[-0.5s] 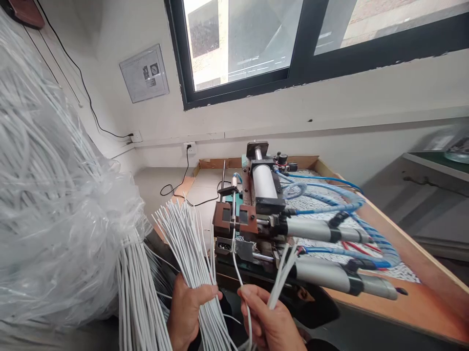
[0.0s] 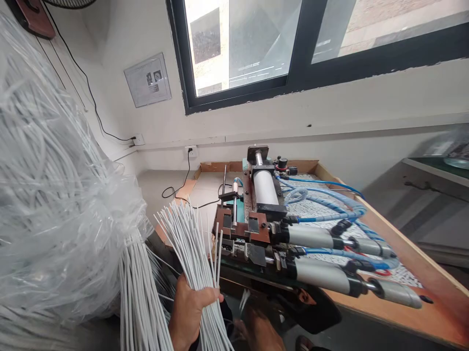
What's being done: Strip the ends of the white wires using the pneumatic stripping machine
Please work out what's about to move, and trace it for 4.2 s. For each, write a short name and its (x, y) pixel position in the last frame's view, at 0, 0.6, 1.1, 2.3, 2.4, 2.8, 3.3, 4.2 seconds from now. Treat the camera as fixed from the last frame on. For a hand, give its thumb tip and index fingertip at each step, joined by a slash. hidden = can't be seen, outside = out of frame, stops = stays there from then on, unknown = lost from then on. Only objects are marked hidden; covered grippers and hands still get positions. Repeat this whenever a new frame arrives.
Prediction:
small bunch of stripped white wires: hidden (237, 271) (235, 268) (242, 277) (250, 278) (257, 277) (252, 285) (259, 280)
left hand: (217, 291)/(216, 281) (218, 285)/(214, 277) (223, 290)/(221, 277) (223, 290)/(219, 282) (221, 289)/(218, 284) (217, 284)/(212, 275) (217, 280)/(213, 269) (216, 289)/(209, 273)
right hand: (235, 316)/(234, 317) (237, 266)/(234, 276) (227, 264)/(222, 271) (225, 272)/(222, 281) (230, 272)/(228, 282) (237, 265)/(233, 274) (224, 287)/(223, 295) (232, 276)/(227, 282)

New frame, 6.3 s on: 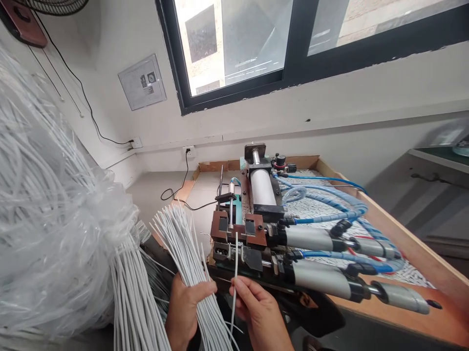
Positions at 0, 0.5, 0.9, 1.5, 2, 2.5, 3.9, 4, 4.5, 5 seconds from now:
large bundle of white wires: (189, 267) (183, 265) (185, 264) (184, 260) (190, 262) (186, 261) (182, 295) (184, 290) (190, 289) (189, 288)
small bunch of stripped white wires: (236, 279) (233, 280) (246, 289) (248, 276) (251, 288) (260, 283) (225, 330) (224, 326) (224, 327) (228, 321)
left hand: (214, 287)/(210, 277) (210, 278)/(205, 273) (211, 279)/(207, 272) (209, 271)/(203, 264) (216, 282)/(211, 275) (212, 279)/(208, 269) (204, 314)/(198, 297) (207, 310)/(202, 294) (210, 305)/(204, 288) (210, 303)/(203, 289)
right hand: (233, 280)/(230, 286) (225, 283)/(220, 290) (230, 290)/(229, 298) (232, 274)/(229, 280) (225, 289)/(224, 299) (233, 276)/(236, 294) (228, 338)/outside (229, 335)/outside (230, 334)/outside unknown

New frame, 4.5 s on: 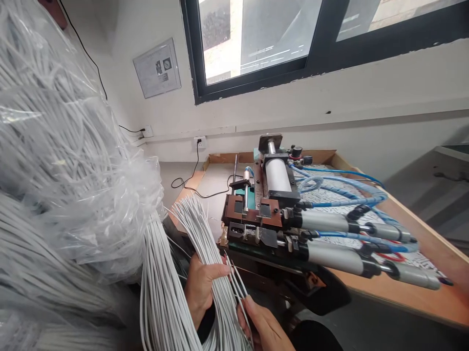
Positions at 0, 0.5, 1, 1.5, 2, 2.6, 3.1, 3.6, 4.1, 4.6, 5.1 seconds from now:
large bundle of white wires: (210, 256) (209, 256) (215, 257) (204, 254) (203, 240) (202, 235) (205, 246) (216, 257) (208, 245) (209, 238) (214, 240)
small bunch of stripped white wires: (240, 290) (245, 284) (251, 277) (254, 305) (266, 271) (267, 257) hidden hidden hidden hidden hidden
left hand: (229, 270)/(223, 256) (228, 269)/(222, 258) (237, 282)/(227, 273) (226, 269)/(219, 258) (222, 250)/(217, 243) (224, 246)/(217, 238) (225, 254)/(220, 247) (226, 264)/(224, 259) (224, 254)/(222, 251) (225, 248)/(222, 245) (232, 254)/(230, 244)

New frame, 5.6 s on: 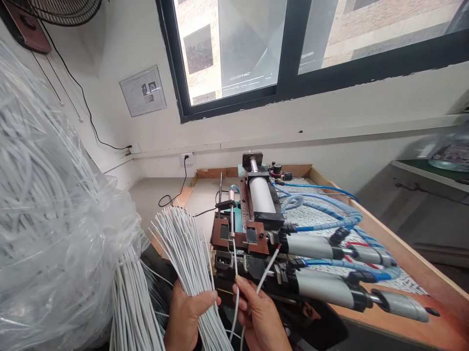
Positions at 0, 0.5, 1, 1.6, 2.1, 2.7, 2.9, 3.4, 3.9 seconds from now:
large bundle of white wires: (195, 273) (200, 279) (197, 281) (193, 279) (192, 278) (197, 282) (197, 283) (200, 285) (198, 286)
small bunch of stripped white wires: (262, 281) (248, 283) (263, 289) (244, 297) (261, 294) (257, 295) (263, 300) (245, 292) (262, 295)
left hand: (214, 294)/(209, 281) (220, 306)/(217, 287) (214, 299)/(210, 289) (214, 296)/(211, 288) (212, 287)/(208, 283) (220, 302)/(217, 295) (216, 300)/(214, 292) (222, 311)/(220, 294) (220, 308)/(215, 296)
right hand: (235, 275)/(236, 287) (226, 276)/(221, 283) (235, 281)/(236, 290) (222, 302)/(220, 309) (234, 288)/(234, 305) (232, 289)/(230, 302) (236, 296)/(236, 312) (223, 291)/(219, 300) (235, 289)/(231, 294)

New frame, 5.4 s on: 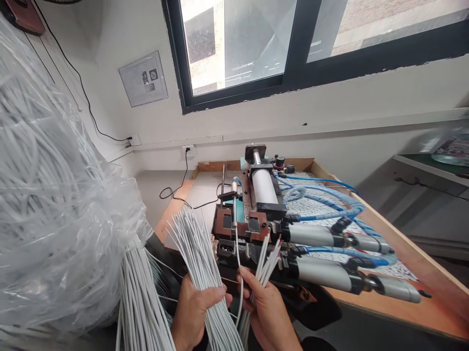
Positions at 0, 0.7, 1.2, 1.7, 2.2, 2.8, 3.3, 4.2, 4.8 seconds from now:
large bundle of white wires: (203, 271) (200, 272) (198, 270) (200, 277) (198, 280) (200, 275) stops
small bunch of stripped white wires: (261, 275) (258, 274) (258, 271) (267, 295) (255, 283) (269, 294) (263, 285) (260, 276) (263, 276)
right hand: (240, 267)/(243, 279) (237, 267)/(233, 269) (237, 260)/(236, 268) (237, 285)/(235, 294) (235, 283)/(234, 290) (245, 282)/(241, 291) (239, 279)/(238, 295) (235, 273)/(233, 283) (239, 272)/(240, 285)

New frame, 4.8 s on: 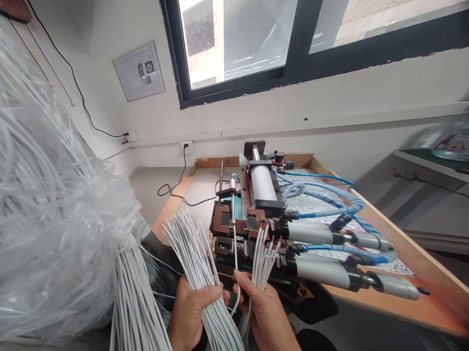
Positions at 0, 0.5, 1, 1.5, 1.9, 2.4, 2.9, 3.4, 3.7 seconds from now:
large bundle of white wires: (199, 272) (200, 271) (199, 273) (197, 274) (202, 275) (195, 272) (192, 264) (201, 267) (196, 265)
small bunch of stripped white wires: (260, 274) (257, 278) (255, 272) (264, 288) (244, 275) (261, 279) (260, 271) (259, 279) (262, 270)
left hand: (219, 288)/(216, 280) (226, 298)/(222, 285) (226, 297)/(219, 284) (222, 294)/(216, 286) (229, 305)/(226, 284) (219, 290)/(216, 282) (216, 279)/(210, 273) (227, 287)/(224, 280) (219, 278)/(214, 271)
right hand: (236, 270)/(237, 283) (231, 274)/(230, 281) (231, 268)/(228, 278) (236, 281)/(232, 288) (224, 281)/(221, 293) (235, 274)/(233, 278) (235, 257)/(236, 262) (232, 271)/(231, 277) (237, 260)/(238, 266)

